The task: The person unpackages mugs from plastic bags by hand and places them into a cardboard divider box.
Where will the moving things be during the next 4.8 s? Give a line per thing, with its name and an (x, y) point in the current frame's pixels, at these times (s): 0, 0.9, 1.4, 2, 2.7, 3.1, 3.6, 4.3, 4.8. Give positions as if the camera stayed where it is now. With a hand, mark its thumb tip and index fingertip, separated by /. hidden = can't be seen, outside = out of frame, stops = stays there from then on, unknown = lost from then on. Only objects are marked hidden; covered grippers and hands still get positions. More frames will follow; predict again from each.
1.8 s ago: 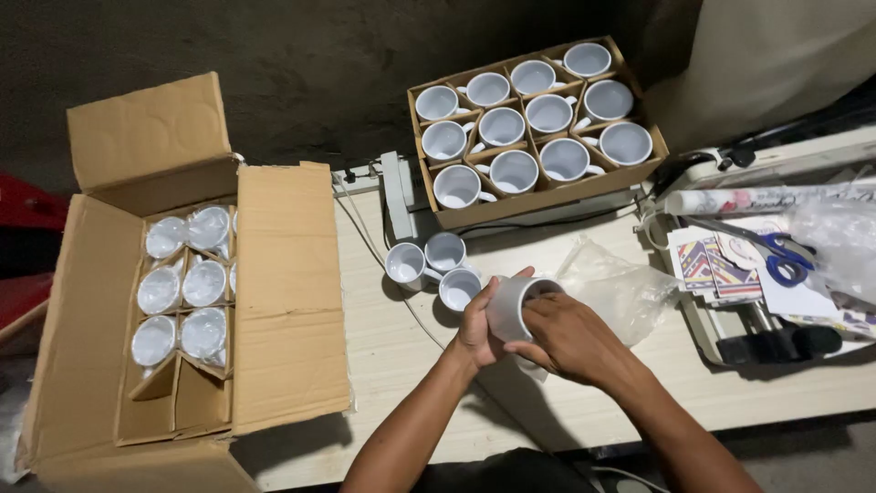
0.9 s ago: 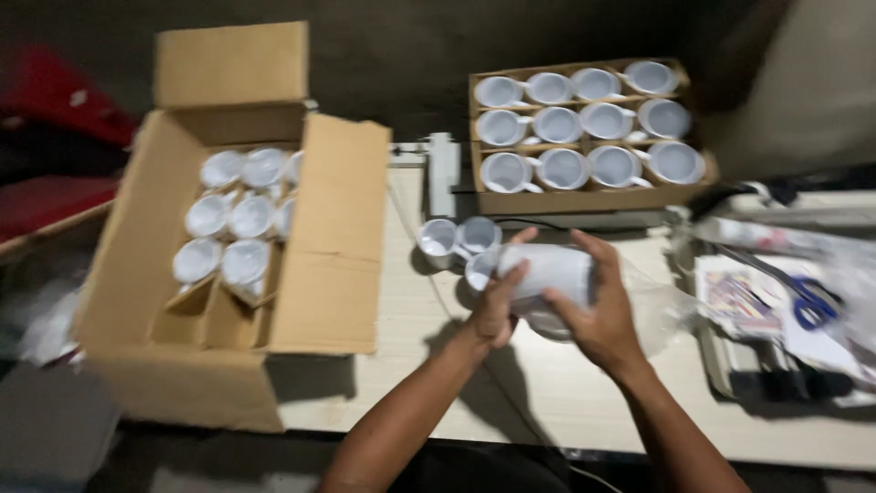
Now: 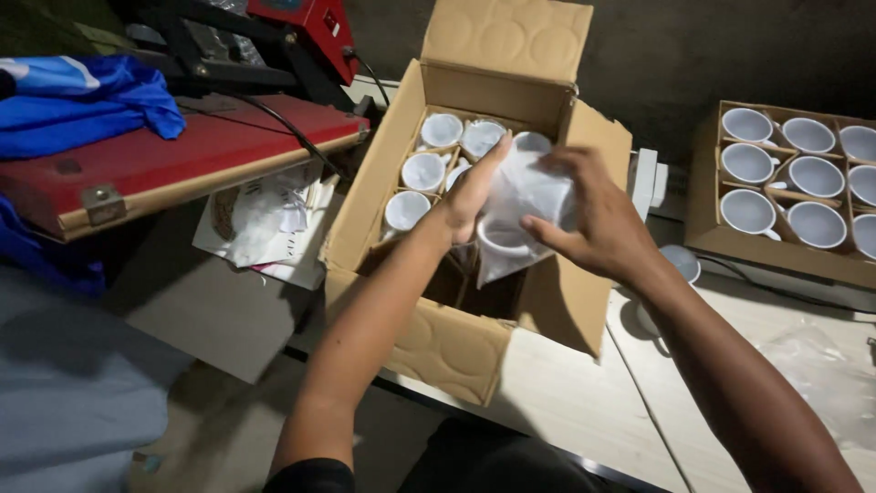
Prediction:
white mug wrapped in plastic: (527, 205) (509, 230) (502, 243) (497, 245) (492, 250) (504, 242) stops
clear plastic bag: (824, 383) (824, 383) (824, 383) (824, 383) (824, 383) (824, 383) (824, 383) (780, 410) outside
left hand: (503, 137)/(543, 160) (474, 218)/(483, 219) (473, 221)/(481, 219) (472, 227)/(473, 226) (473, 228)/(479, 221) (484, 225)/(490, 214) (521, 201)/(531, 185) (740, 423)/(757, 416) (757, 417)/(764, 397)
right hand: (526, 225)/(548, 159) (484, 222)/(501, 201) (480, 226)/(492, 187) (483, 211)/(496, 177) (500, 210)/(504, 201) (492, 203)/(496, 197) (726, 358)/(735, 334) (802, 412)/(801, 396) outside

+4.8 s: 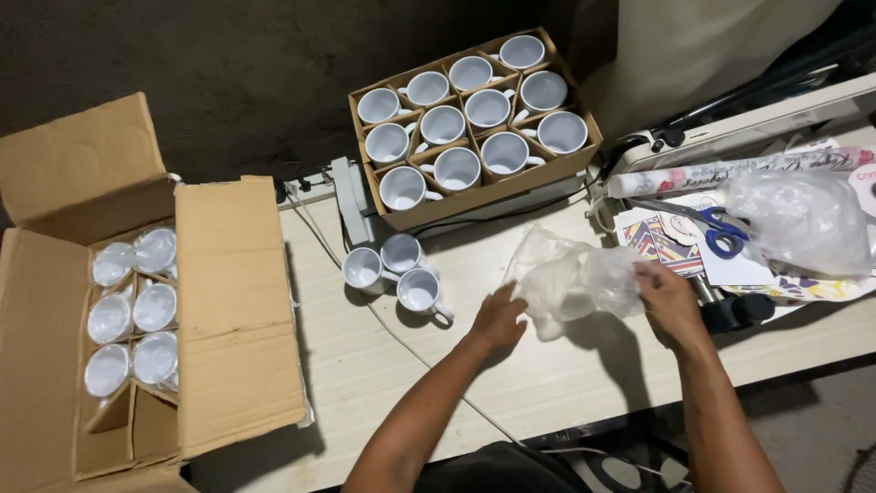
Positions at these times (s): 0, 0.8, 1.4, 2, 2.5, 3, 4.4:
white mug: (419, 292) (419, 292) (417, 291) (415, 291) (491, 286) (488, 300) (501, 243)
clear plastic bag: (606, 281) (498, 316) (414, 310) (391, 336) (416, 321) (453, 335) (501, 260)
left hand: (526, 326)/(526, 303) (452, 302)/(456, 314) (409, 311)/(389, 289) (359, 339)/(357, 308) (381, 328)/(382, 290) (444, 314)/(443, 279) (502, 340)/(510, 322)
right hand: (627, 279)/(622, 274) (562, 241)/(554, 257) (445, 368)/(437, 301) (426, 315)/(419, 304) (500, 300)/(497, 298) (491, 335)/(485, 328) (505, 280)/(502, 255)

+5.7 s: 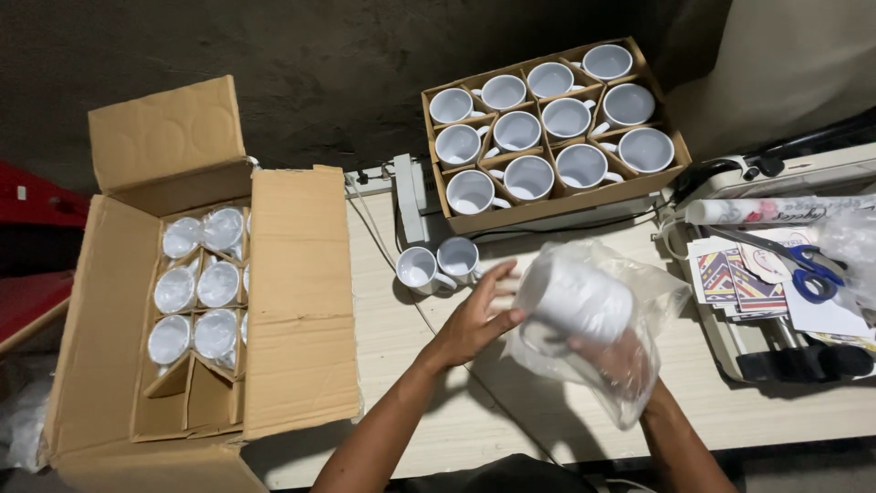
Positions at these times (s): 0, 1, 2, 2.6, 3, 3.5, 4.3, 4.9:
white mug: (575, 297) (511, 343) (524, 348) (497, 361) (430, 383) (231, 409) (234, 401) (263, 413)
clear plastic bag: (586, 329) (522, 336) (514, 336) (493, 356) (430, 383) (227, 408) (234, 410) (263, 415)
left hand: (523, 313)/(526, 277) (472, 297)/(520, 305) (487, 305)/(530, 313) (457, 319)/(511, 323) (376, 377)/(418, 328) (174, 446)/(177, 371) (195, 393)/(198, 368) (200, 394)/(206, 383)
right hand: (575, 337)/(576, 296) (568, 275)/(562, 256) (519, 330)/(515, 300) (484, 442)/(500, 375) (446, 445)/(451, 412) outside/(198, 367) (248, 424)/(197, 391) (264, 432)/(261, 408)

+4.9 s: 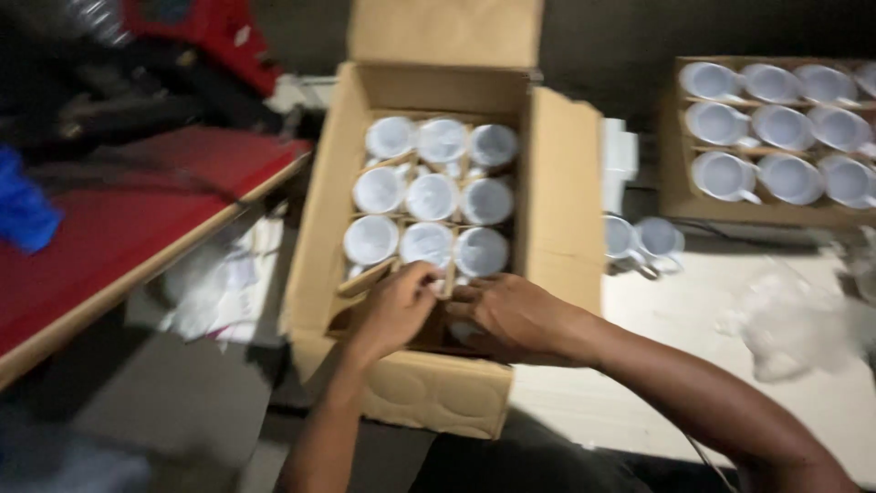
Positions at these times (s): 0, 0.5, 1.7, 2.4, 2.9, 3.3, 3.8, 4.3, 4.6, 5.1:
white mug: (657, 240) (657, 240) (657, 240) (664, 241) (675, 260) (775, 274) (706, 319) (728, 278) (729, 283) (746, 288)
clear plastic bag: (791, 323) (791, 323) (716, 302) (716, 339) (725, 344) (721, 324) (707, 308) (742, 287) (736, 289) (759, 318)
left hand: (432, 289)/(433, 280) (557, 316)/(563, 306) (696, 308)/(681, 291) (675, 326)/(696, 322) (692, 326)/(716, 306) (693, 310)/(703, 288) (713, 325)/(732, 288) (771, 355)/(799, 324) (728, 336)/(747, 320) (754, 298)/(742, 271)
right hand: (480, 345)/(473, 321) (856, 318)/outside (717, 347)/(710, 335) (693, 261)/(687, 247) (693, 285)/(690, 281) (794, 319)/(789, 305) (713, 347)/(703, 332) (737, 306)/(719, 297) (748, 314)/(733, 300) (747, 319)/(729, 314)

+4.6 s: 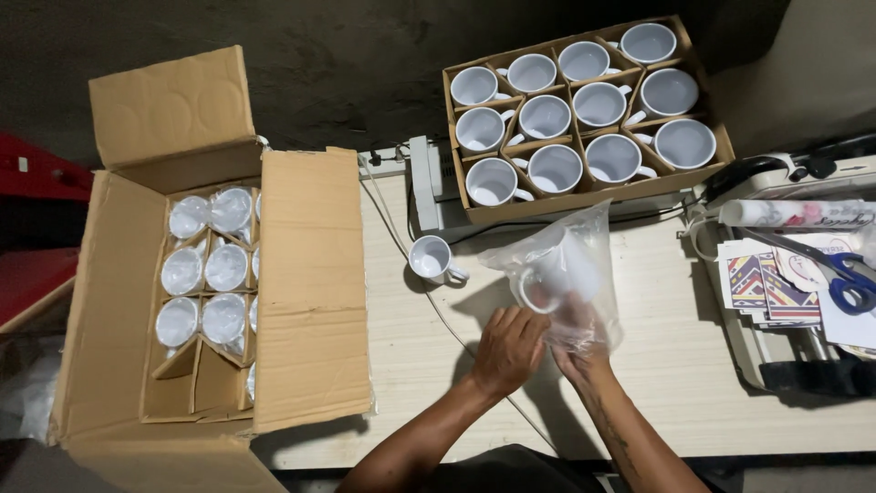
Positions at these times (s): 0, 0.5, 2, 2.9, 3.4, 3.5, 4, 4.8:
white mug: (563, 271) (561, 279) (530, 331) (549, 331) (522, 335) (519, 341) (425, 399) (207, 359)
clear plastic bag: (564, 278) (580, 307) (523, 322) (553, 341) (516, 335) (513, 342) (423, 400) (209, 368)
left hand: (541, 335)/(546, 318) (536, 299)/(524, 273) (505, 296)/(544, 307) (523, 303)/(562, 315) (480, 318)/(521, 310) (474, 328)/(510, 312) (399, 440)/(385, 350) (153, 342)/(157, 332)
right hand: (572, 303)/(566, 289) (569, 310)/(564, 304) (537, 319)/(542, 309) (566, 305)/(566, 293) (513, 391)/(530, 348) (529, 387)/(529, 350) (503, 399)/(507, 346) (180, 363)/(181, 323)

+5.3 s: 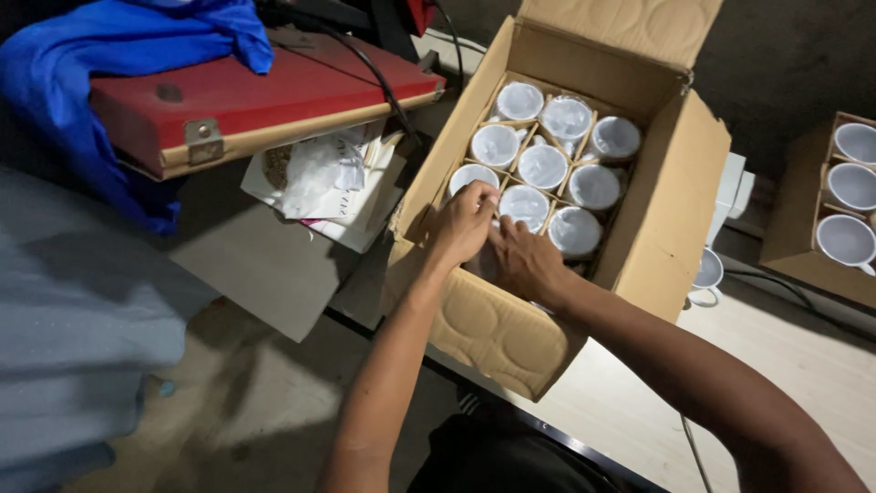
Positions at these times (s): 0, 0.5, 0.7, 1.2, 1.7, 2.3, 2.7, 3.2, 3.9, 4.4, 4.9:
white mug: (490, 260) (512, 260) stops
clear plastic bag: (490, 260) (512, 260) stops
clear plastic bag: hidden hidden hidden hidden hidden hidden hidden hidden hidden outside (850, 406)
left hand: (493, 197)/(493, 195) (500, 206)/(492, 195) (559, 212)/(555, 196) outside outside outside outside outside outside outside (852, 332)/(848, 337)
right hand: (498, 264)/(491, 225) (595, 278)/(597, 257) (735, 331)/(729, 316) outside outside outside outside outside outside outside outside

